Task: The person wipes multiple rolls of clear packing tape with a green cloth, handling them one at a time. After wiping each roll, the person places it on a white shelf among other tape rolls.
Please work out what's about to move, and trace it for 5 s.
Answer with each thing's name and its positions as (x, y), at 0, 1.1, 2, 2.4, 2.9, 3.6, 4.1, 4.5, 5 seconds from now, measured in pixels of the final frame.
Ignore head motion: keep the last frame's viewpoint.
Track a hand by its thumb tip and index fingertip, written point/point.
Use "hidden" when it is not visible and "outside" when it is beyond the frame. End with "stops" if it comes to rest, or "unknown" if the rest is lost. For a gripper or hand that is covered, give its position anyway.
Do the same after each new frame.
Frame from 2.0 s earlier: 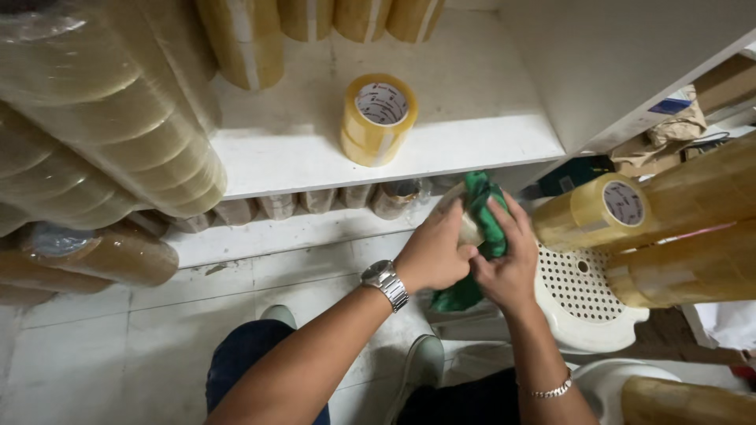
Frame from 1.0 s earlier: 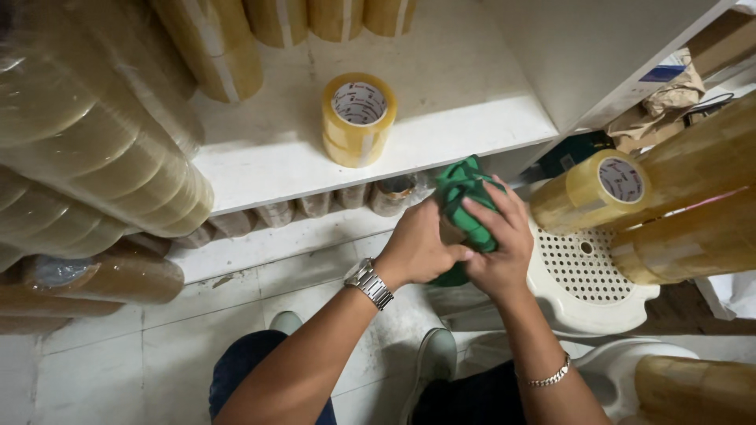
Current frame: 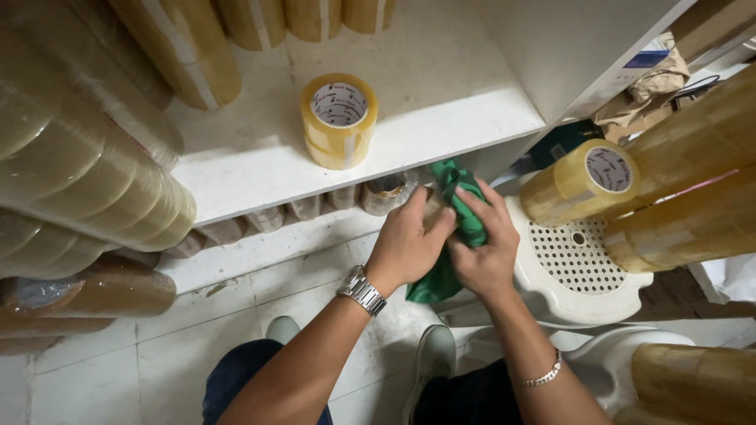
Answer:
green cloth: (458, 218) (456, 220) (464, 290) (485, 307) (504, 310) (459, 249) (449, 189) (420, 176) (420, 169)
clear packing tape roll: (439, 213) (440, 214) (460, 212) (467, 218) (466, 212) (459, 179) (382, 102) (351, 84) (343, 85)
left hand: (449, 217)/(442, 204) (466, 223)/(443, 205) (482, 243)/(460, 229) (478, 254)/(463, 233) (452, 236)/(452, 214) (408, 172)/(405, 147) (367, 130)/(326, 78) (349, 122)/(303, 72) (351, 125)/(295, 79)
right hand: (447, 223)/(461, 191) (446, 224)/(465, 185) (465, 229)/(478, 196) (461, 235)/(482, 198) (459, 239)/(489, 197) (465, 218)/(501, 167) (424, 162)/(430, 83) (398, 142)/(397, 74) (389, 133)/(391, 65)

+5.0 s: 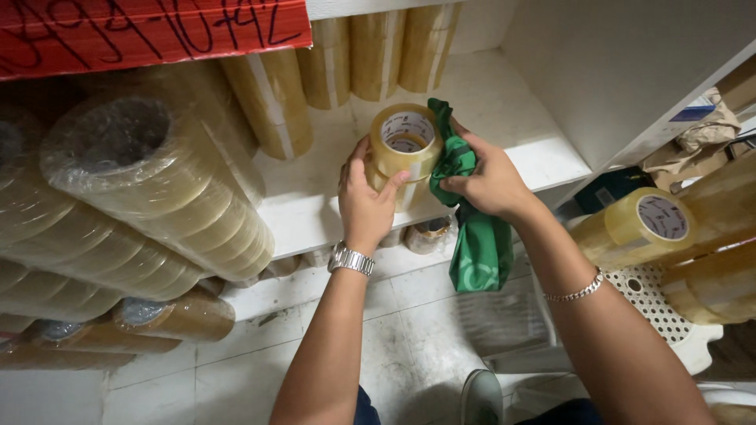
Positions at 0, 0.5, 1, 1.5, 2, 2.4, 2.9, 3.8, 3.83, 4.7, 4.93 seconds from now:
green cloth: (472, 213) (471, 214) (474, 217) (481, 224) (493, 226) (498, 267) (519, 302) stops
clear packing tape roll: (405, 141) (404, 141) (404, 141) (400, 143) (403, 144) (405, 145) (382, 121) (342, 92) (343, 90) (336, 80) (338, 78)
stack of two clear tape rolls: (398, 184) (398, 184) (398, 184) (397, 185) (396, 181) (399, 183) (381, 158) (345, 131) (346, 130) (339, 119) (340, 116)
left hand: (411, 174)/(364, 136) (410, 176)/(363, 141) (408, 176)/(363, 143) (410, 179)/(365, 146) (424, 214)/(361, 156) (417, 206)/(358, 158) (377, 149)/(358, 152) (370, 140)/(309, 129) (369, 139)/(309, 130) (349, 134)/(306, 130) (348, 136)/(305, 131)
right hand: (445, 180)/(447, 123) (437, 182)/(444, 123) (443, 184)/(441, 121) (459, 183)/(434, 125) (470, 195)/(466, 132) (482, 257)/(488, 189) (500, 277)/(509, 215) stops

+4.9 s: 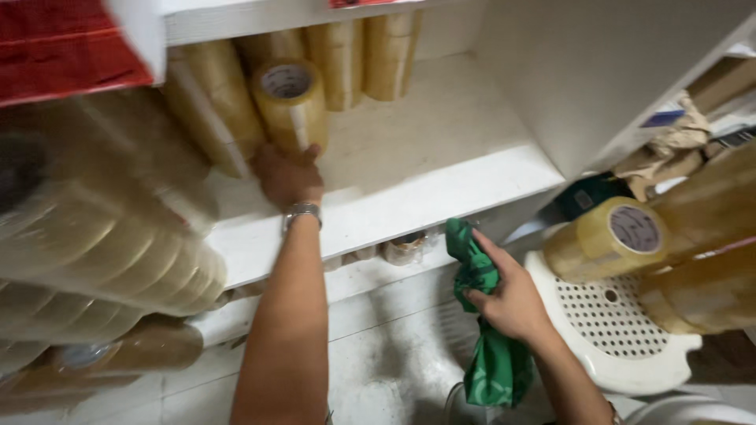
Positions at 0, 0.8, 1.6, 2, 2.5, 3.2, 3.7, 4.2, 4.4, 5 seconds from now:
green cloth: (488, 319) (521, 309) (565, 300) (592, 278) (521, 346) (533, 292) (467, 288) (469, 294) stops
clear packing tape roll: (627, 231) (627, 231) (626, 232) (654, 213) (457, 268) (445, 264) (444, 292) stops
left hand: (309, 148)/(263, 144) (346, 186)/(316, 179) (496, 311)/(491, 278) (504, 327)/(498, 302) (455, 326)/(459, 253) (467, 300)/(431, 272) (490, 321)/(461, 275) (463, 274)/(457, 272) (470, 287)/(458, 288) (470, 289)/(462, 289)
right hand: (465, 294)/(471, 227) (510, 284)/(531, 230) (563, 271)/(590, 233) (593, 265)/(622, 235) (507, 361)/(482, 298) (516, 283)/(543, 219) (458, 306)/(460, 261) (456, 306)/(461, 258) (456, 296)/(475, 249) (455, 298)/(468, 257)

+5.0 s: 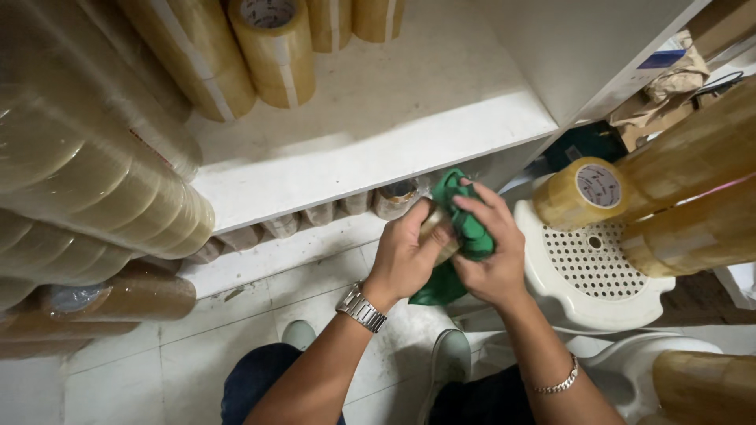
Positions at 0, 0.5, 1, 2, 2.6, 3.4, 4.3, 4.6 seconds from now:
green cloth: (462, 230) (460, 277) (475, 205) (479, 228) (480, 239) (481, 235) (482, 229) (478, 235)
clear packing tape roll: (439, 228) (459, 225) (449, 220) (456, 217) (456, 219) stops
left hand: (461, 222)/(453, 225) (466, 245)/(455, 240) (453, 215)/(449, 197) (470, 238)/(450, 232) (473, 223)/(442, 203) (474, 235)/(434, 175) (473, 235)/(440, 193) (476, 244)/(441, 196)
right hand: (446, 237)/(460, 194) (456, 229)/(484, 181) (451, 208)/(471, 186) (468, 224)/(482, 176) (461, 216)/(488, 176) (465, 224)/(489, 188) (450, 232)/(491, 163) (453, 234)/(478, 178)

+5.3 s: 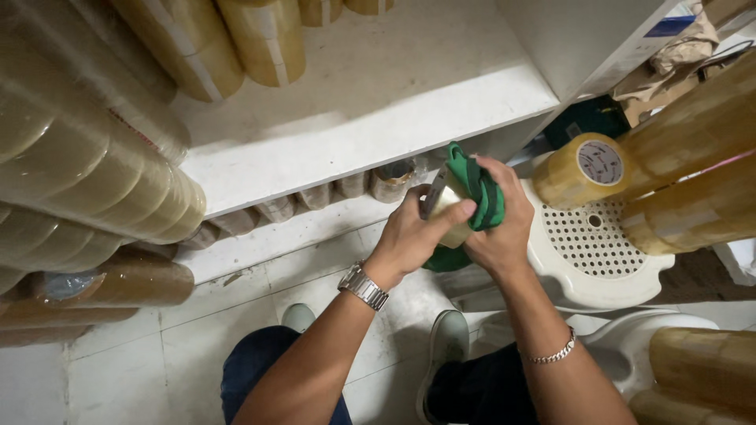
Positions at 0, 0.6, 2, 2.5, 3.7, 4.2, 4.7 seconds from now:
green cloth: (478, 201) (462, 253) (471, 240) (470, 244) (473, 222) stops
clear packing tape roll: (448, 208) (465, 208) (472, 192) (480, 191) (378, 134) (357, 130) (357, 127)
left hand: (490, 201)/(441, 180) (476, 251)/(441, 157) (472, 208)/(438, 167) (470, 226)/(429, 164) (386, 142)/(338, 126) (377, 147)/(318, 124) (378, 159)/(318, 120)
right hand: (458, 200)/(478, 160) (457, 200)/(485, 158) (461, 207)/(481, 166) (467, 207)/(487, 167) (451, 207)/(465, 190) stops

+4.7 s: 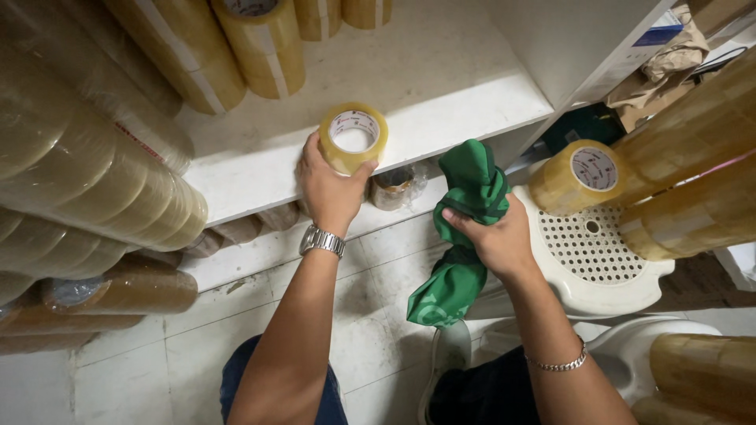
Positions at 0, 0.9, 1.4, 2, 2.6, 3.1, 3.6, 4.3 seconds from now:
green cloth: (465, 228) (466, 227) (465, 228) (463, 228) (474, 226) (538, 236) (535, 235) (471, 236)
clear packing tape roll: (353, 137) (353, 137) (355, 135) (353, 135) (333, 129) stops
clear packing tape roll: (587, 172) (587, 172) (587, 172) (587, 172) (587, 172) (586, 170) (587, 169) (464, 154)
left hand: (374, 168)/(316, 131) (350, 175)/(342, 143) (357, 174)/(344, 142) (361, 175)/(343, 144) (336, 162)/(321, 137) (338, 162)/(324, 133) (387, 166)/(371, 132) (434, 173)/(440, 168)
right hand: (446, 214)/(460, 199) (445, 213)/(460, 198) (445, 215)/(459, 198) (445, 215)/(458, 198) (463, 209)/(477, 188) (522, 212)/(558, 180) (530, 205)/(558, 184) (445, 240)/(450, 198)

